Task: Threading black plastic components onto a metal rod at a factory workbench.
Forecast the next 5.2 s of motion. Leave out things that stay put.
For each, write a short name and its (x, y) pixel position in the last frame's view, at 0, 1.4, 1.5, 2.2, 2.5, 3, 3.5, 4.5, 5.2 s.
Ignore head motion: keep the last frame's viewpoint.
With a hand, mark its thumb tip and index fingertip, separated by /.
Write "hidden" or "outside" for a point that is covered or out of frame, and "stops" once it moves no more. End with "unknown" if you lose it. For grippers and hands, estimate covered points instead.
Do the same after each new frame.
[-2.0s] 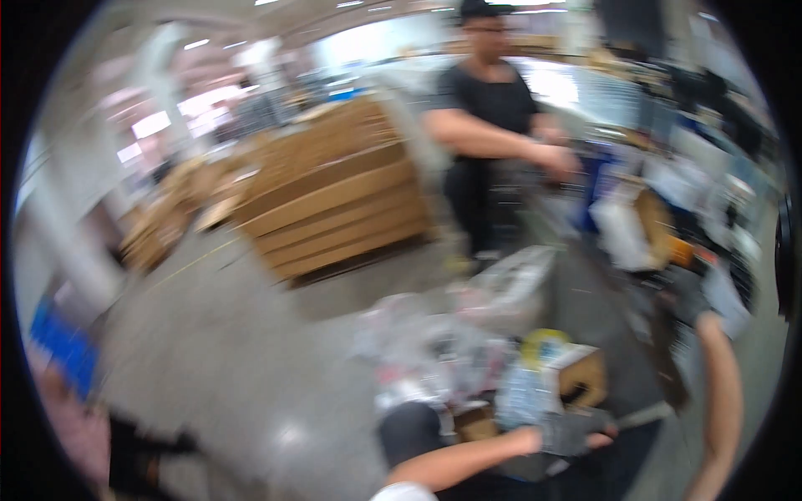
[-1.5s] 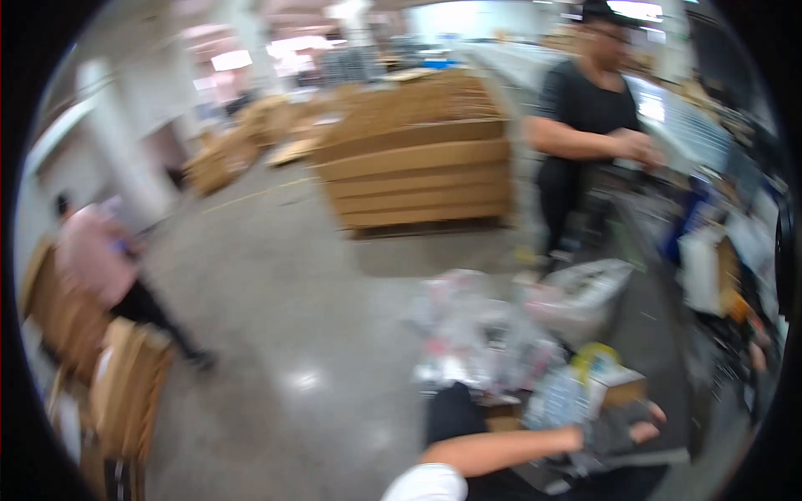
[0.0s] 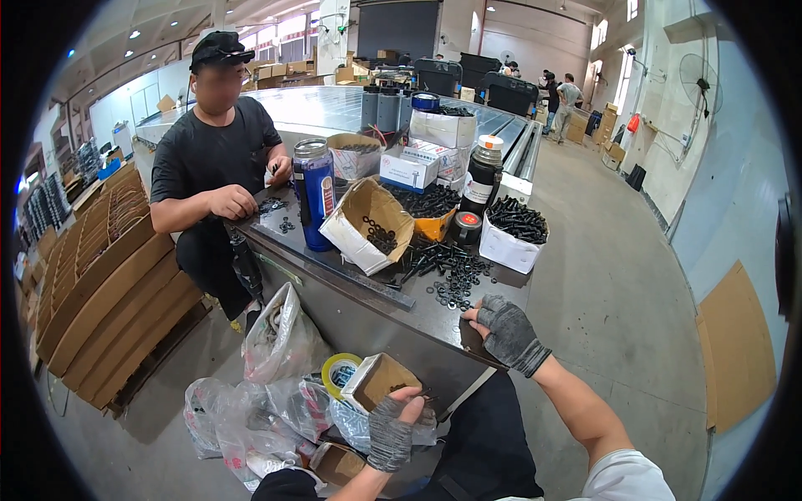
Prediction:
small black washer: hidden (474, 356) (474, 352) (432, 387) (430, 384) (424, 386) (423, 391) (417, 394) (425, 401)
left hand: (420, 399)/(419, 391) (427, 406)/(426, 399) (427, 406)/(427, 398) (407, 399)/(402, 389) (411, 400)/(405, 390) (411, 399)/(407, 390) (408, 398)/(410, 392) (407, 398)/(409, 391) (411, 400)/(416, 395)
right hand: (474, 324)/(469, 315) (479, 373)/(478, 353) (481, 373)/(479, 354) (440, 386)/(434, 379) (436, 384)/(432, 379) (432, 388)/(431, 382) (430, 392)/(431, 387) (427, 404)/(431, 398) (471, 323)/(470, 315)

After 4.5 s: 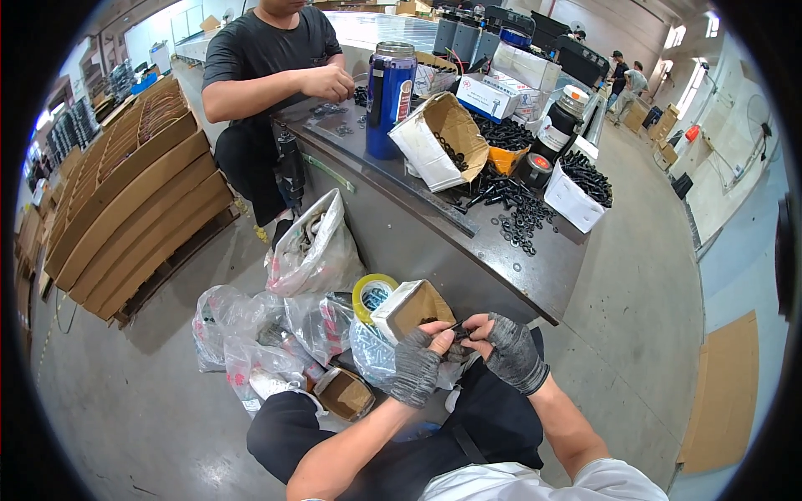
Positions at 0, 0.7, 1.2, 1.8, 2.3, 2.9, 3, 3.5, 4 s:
small black washer: hidden hidden hidden hidden hidden (539, 234) (537, 234) (547, 268) (468, 332)
right hand: (468, 344)/(475, 337) (533, 266)/(532, 258) (536, 255)/(536, 250) (548, 249)/(549, 246) (537, 247)/(537, 239) (537, 245)/(539, 234) (536, 247)/(538, 235) (549, 274)/(547, 266) (476, 336)/(473, 327)

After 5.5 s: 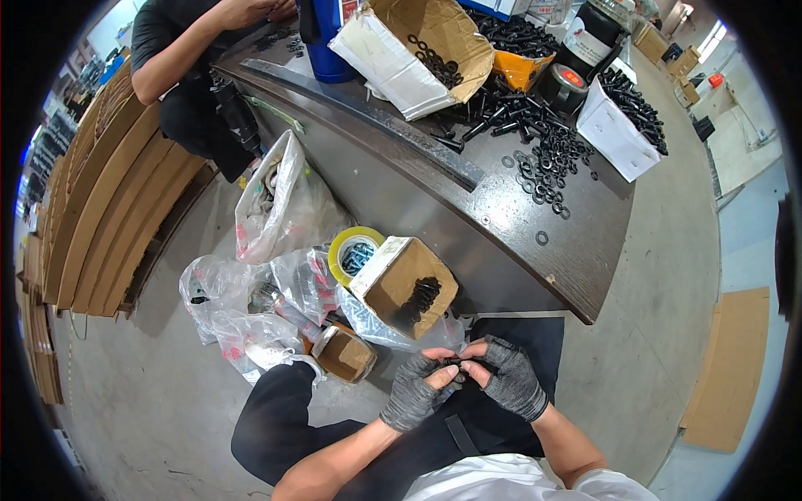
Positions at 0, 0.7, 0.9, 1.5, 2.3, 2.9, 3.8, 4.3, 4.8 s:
black bolt: hidden hidden hidden hidden hidden (515, 133) (467, 337) (456, 332) (466, 336)
left hand: (451, 369)/(452, 351) (419, 350)/(424, 344) (420, 350)/(423, 344) (459, 375)/(465, 368) (471, 368)/(474, 353) (471, 356)/(475, 338) (459, 348)/(461, 324) (449, 338)/(455, 320) (456, 340)/(462, 324)
right hand: (469, 364)/(468, 356) (406, 342)/(395, 321) (415, 334)/(400, 318) (569, 248)/(569, 230) (496, 146)/(484, 132) (539, 171)/(510, 140) (480, 347)/(484, 334) (575, 252)/(574, 232) (575, 229)/(575, 220)

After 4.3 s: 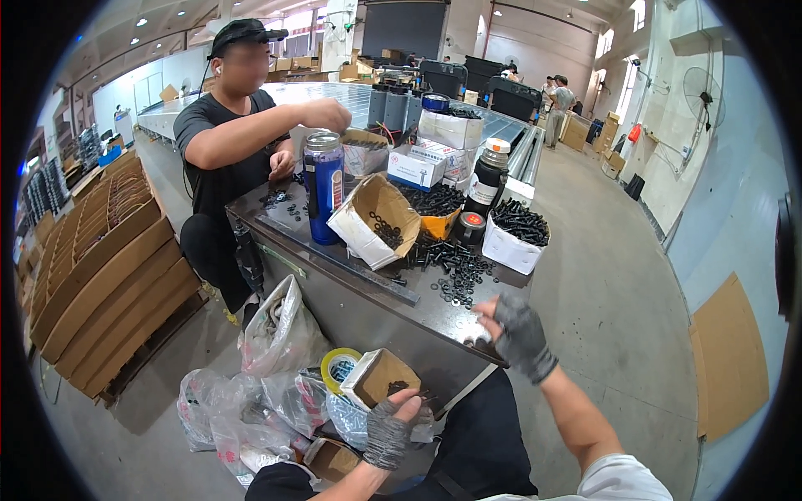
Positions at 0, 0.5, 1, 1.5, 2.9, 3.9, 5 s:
small black washer: hidden hidden hidden (500, 363) (431, 391) hidden hidden
right hand: (483, 324)/(479, 313) (489, 316)/(488, 310) (496, 334)/(491, 322) (502, 372)/(499, 362) (443, 393)/(441, 377) (467, 350)/(469, 329) (437, 382)/(432, 373)

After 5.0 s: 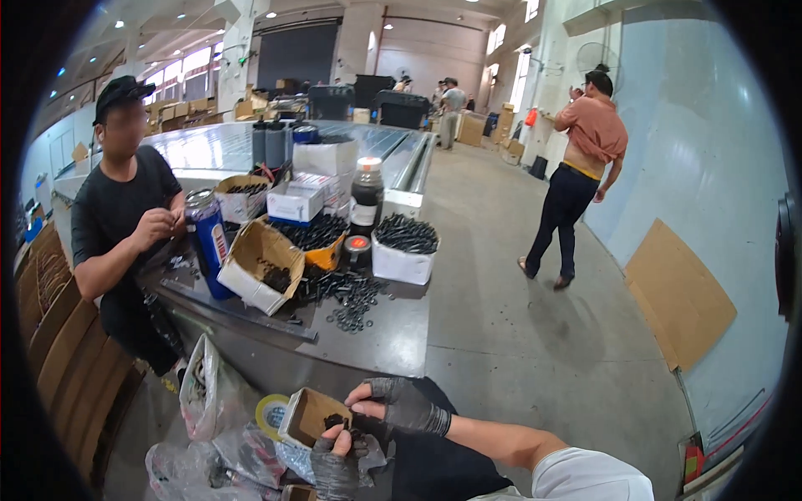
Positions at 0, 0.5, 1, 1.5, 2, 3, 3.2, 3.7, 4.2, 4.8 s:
black bolt: (350, 426) (364, 423) (366, 425) (374, 434) (379, 444) hidden hidden hidden hidden hidden
small black washer: (350, 407) (361, 412) (362, 418) (370, 430) (380, 443) hidden hidden hidden hidden hidden
left hand: (344, 430)/(348, 422) (358, 430)/(362, 425) (361, 431)/(363, 427) (374, 439)/(376, 435) (381, 450)/(379, 439) (362, 450)/(362, 448) (368, 452)/(368, 447) (391, 449)/(395, 445) (385, 450)/(388, 444) (379, 443)/(381, 435)
right hand: (357, 406)/(351, 399) (367, 410)/(361, 409) (367, 416)/(361, 416) (376, 429)/(374, 424) (383, 441)/(378, 434) (345, 441)/(332, 436) (356, 430)/(345, 426) (368, 292)/(363, 276) (347, 287)/(337, 273) (355, 266)/(341, 258)

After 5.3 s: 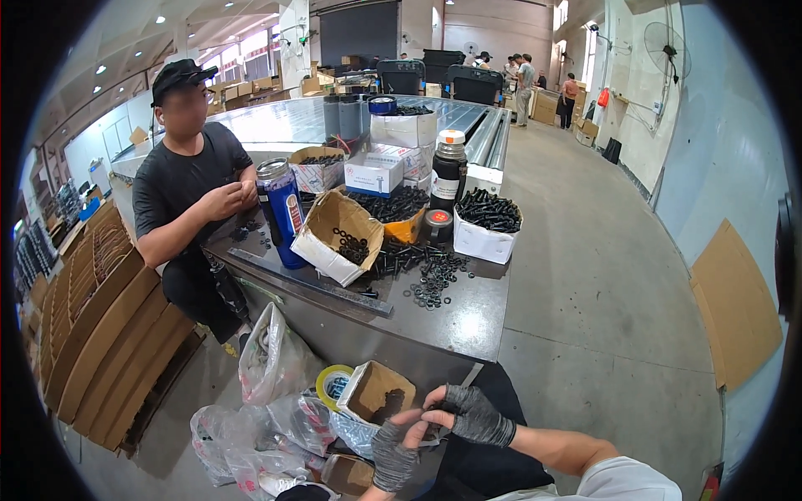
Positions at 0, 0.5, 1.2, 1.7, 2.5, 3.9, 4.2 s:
right hand: (427, 416)/(427, 408) (449, 308)/(446, 293) (470, 329)/(466, 317) (477, 366)/(472, 357) (467, 377)/(470, 316) (480, 366)/(483, 339) (482, 367)/(480, 358)

